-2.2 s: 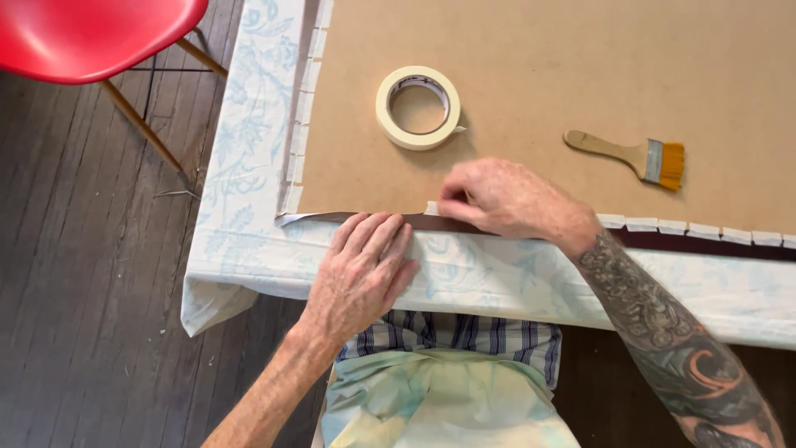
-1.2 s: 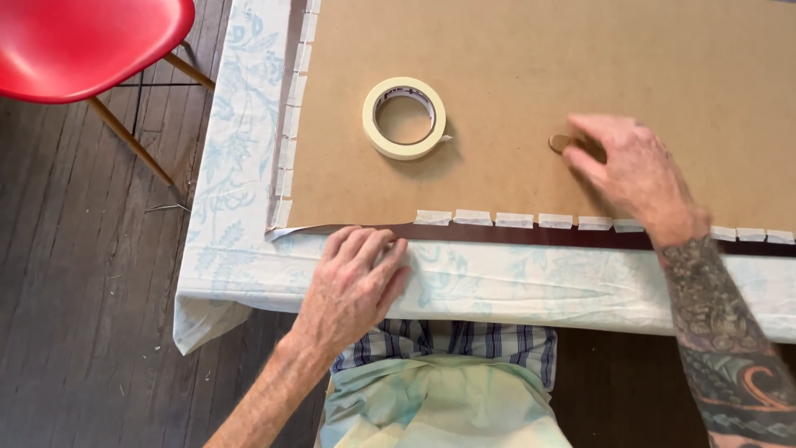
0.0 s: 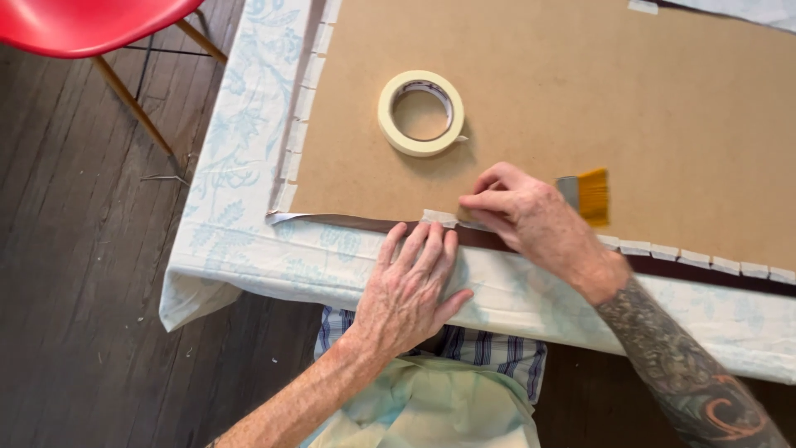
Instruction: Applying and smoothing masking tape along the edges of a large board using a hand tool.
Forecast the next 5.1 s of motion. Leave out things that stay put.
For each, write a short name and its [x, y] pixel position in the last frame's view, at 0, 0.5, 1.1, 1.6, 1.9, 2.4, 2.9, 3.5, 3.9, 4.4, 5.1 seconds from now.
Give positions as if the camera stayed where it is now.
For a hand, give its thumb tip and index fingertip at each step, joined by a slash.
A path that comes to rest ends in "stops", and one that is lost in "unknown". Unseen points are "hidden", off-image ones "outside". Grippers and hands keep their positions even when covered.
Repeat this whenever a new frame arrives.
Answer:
roll of masking tape: [422, 113] [422, 113] [406, 123] [384, 130] [386, 122] [388, 109] [390, 98] [391, 108] stops
wooden-handled paintbrush: [562, 194] [640, 160] [599, 159] stops
short strip of masking tape: hidden hidden hidden [455, 154] [442, 145] [441, 135] [454, 190] [394, 218] [401, 220] [392, 221] [392, 220]
left hand: [472, 291]/[452, 234] [435, 230]/[436, 191] [423, 171]/[441, 137] [428, 155]/[437, 146] [436, 152]/[438, 144] [434, 140]/[436, 138] [432, 125]/[450, 96] [402, 231]/[390, 210] [399, 216]/[392, 213] [386, 219]/[385, 214] [384, 221]/[382, 214]
right hand: [471, 213]/[462, 210] [551, 152]/[549, 139] [451, 146]/[454, 117] [438, 159]/[443, 139] [440, 151]/[445, 137] [436, 145]/[446, 136] [447, 203]/[452, 178] [397, 229]/[399, 215] [405, 220]/[407, 215] [398, 226]/[403, 203] [400, 223]/[402, 202]

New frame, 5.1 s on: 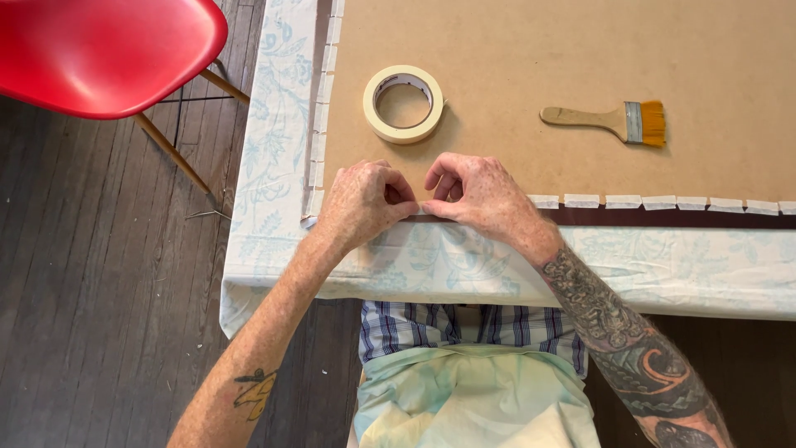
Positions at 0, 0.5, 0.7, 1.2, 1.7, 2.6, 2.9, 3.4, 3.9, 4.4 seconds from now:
left hand: [413, 212]/[410, 205] [405, 209]/[409, 206] [407, 211]/[411, 207] [408, 211]/[409, 209] [410, 207]/[402, 209] [410, 203]/[399, 210] [406, 200]/[396, 211] [411, 211]/[396, 200] [406, 205]/[391, 192] [437, 255]/[422, 209]
right hand: [428, 210]/[427, 191] [437, 214]/[426, 197] [433, 217]/[423, 205] [426, 203]/[428, 202] [423, 210]/[439, 210] [427, 209]/[442, 207] [429, 211]/[439, 207] [431, 211]/[437, 192] [441, 198]/[439, 184] [450, 224]/[435, 211]

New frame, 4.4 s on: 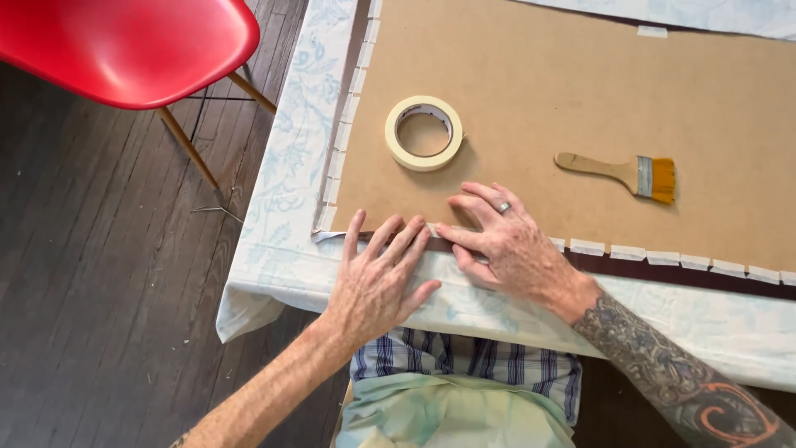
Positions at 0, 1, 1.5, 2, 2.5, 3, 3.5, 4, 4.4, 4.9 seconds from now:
roll of masking tape: [423, 133] [423, 133] [423, 133] [416, 123] [434, 134] [440, 132] [437, 122] [431, 128] stops
short strip of masking tape: hidden hidden hidden hidden [490, 162] [490, 150] [444, 211] [407, 222] [415, 208] [317, 180]
left hand: [437, 278]/[428, 230] [458, 292]/[439, 230] [467, 296]/[451, 234] [430, 179]/[442, 136] [463, 165]/[472, 155] [482, 154]/[478, 151] [464, 160]/[477, 117] [331, 249]/[328, 229] [310, 240]/[297, 239] [312, 233]/[314, 222]
right hand: [454, 249]/[440, 234] [476, 261]/[452, 236] [487, 251]/[463, 233] [454, 148]/[457, 92] [503, 170]/[500, 142] [489, 154]/[493, 148] [443, 216]/[433, 180] [408, 222]/[408, 213] [414, 217]/[420, 199] [341, 242]/[317, 180]

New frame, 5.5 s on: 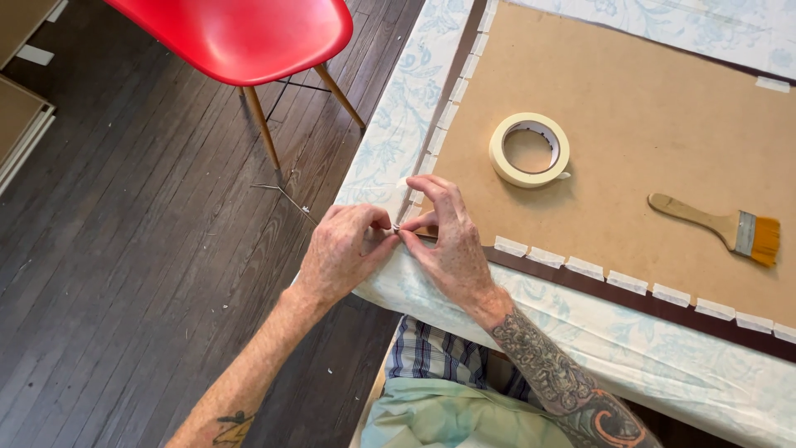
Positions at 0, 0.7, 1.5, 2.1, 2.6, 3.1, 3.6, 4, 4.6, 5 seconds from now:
short strip of masking tape: [405, 183] [438, 166] [486, 234] [473, 239] [472, 240] [469, 239] [472, 242] [469, 241] [475, 242] [480, 243]
left hand: [393, 239]/[389, 228] [397, 232]/[404, 223] [400, 229]/[406, 215] [404, 225]/[393, 206] [404, 225]/[394, 211] [404, 224]/[393, 211] [403, 224]/[394, 212] [403, 224]/[397, 214] [432, 244]/[447, 236] [465, 242]/[465, 242]
right hand: [403, 232]/[408, 180] [420, 232]/[444, 166] [489, 240]/[491, 231] [474, 242]/[477, 231] [470, 245]/[474, 231] [466, 243]/[474, 229] [482, 250]/[492, 222] [471, 245]/[478, 220] [512, 258]/[504, 249] [524, 265]/[506, 245]

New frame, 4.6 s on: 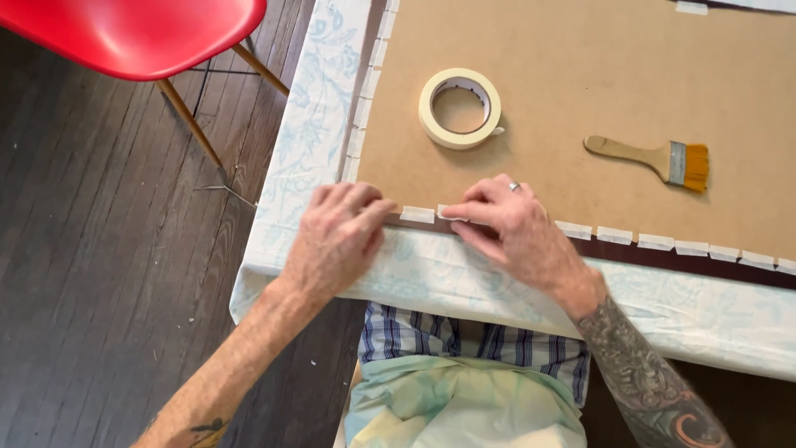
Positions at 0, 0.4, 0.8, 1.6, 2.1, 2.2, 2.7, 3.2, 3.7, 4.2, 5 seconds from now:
left hand: [375, 225]/[389, 213] [409, 217]/[409, 216] [412, 217]/[412, 217] [401, 209]/[403, 210] [406, 211]/[405, 211] [408, 211]/[403, 211] [408, 210]/[403, 210] [408, 210]/[396, 213] [409, 208]/[399, 213] [408, 206]/[394, 214] [408, 204]/[394, 209]
right hand: [457, 226]/[448, 218] [472, 231]/[451, 213] [439, 224]/[435, 212] [425, 215]/[428, 210] [423, 221]/[430, 214] [423, 218]/[434, 213] [423, 219]/[428, 215] [422, 216]/[438, 220] stops

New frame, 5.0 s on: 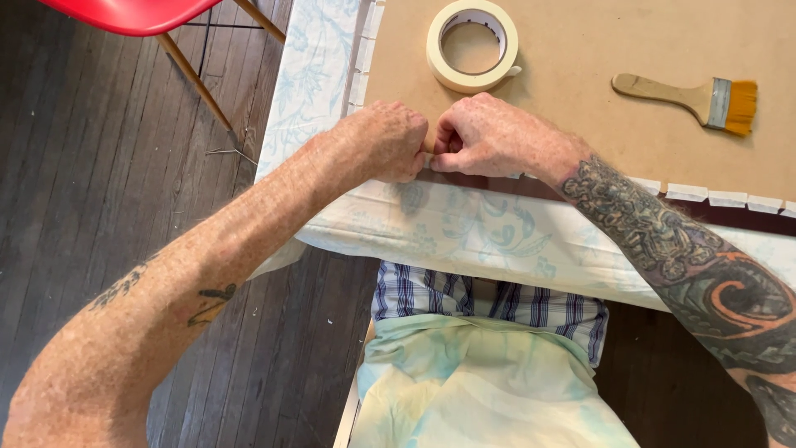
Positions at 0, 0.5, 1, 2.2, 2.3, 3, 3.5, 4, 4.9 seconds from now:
wooden-handled paintbrush: [694, 100] [694, 100] [694, 100] [694, 100] [694, 100] [694, 100] [694, 100] [743, 90] [583, 117]
left hand: [418, 156]/[403, 162] [416, 171]/[389, 137] [412, 163]/[395, 141] [459, 222]/[442, 172] [459, 222]/[441, 172] [461, 220]/[442, 173] [465, 225]/[445, 173] [477, 225]/[454, 173] [490, 225]/[452, 158]
right hand: [436, 167]/[449, 168] [443, 165]/[451, 151] [445, 160]/[454, 149] [443, 155]/[465, 162] [452, 149]/[476, 157] [435, 155]/[457, 162] [410, 148]/[426, 158] [626, 93]/[622, 66] [502, 166]/[479, 157]

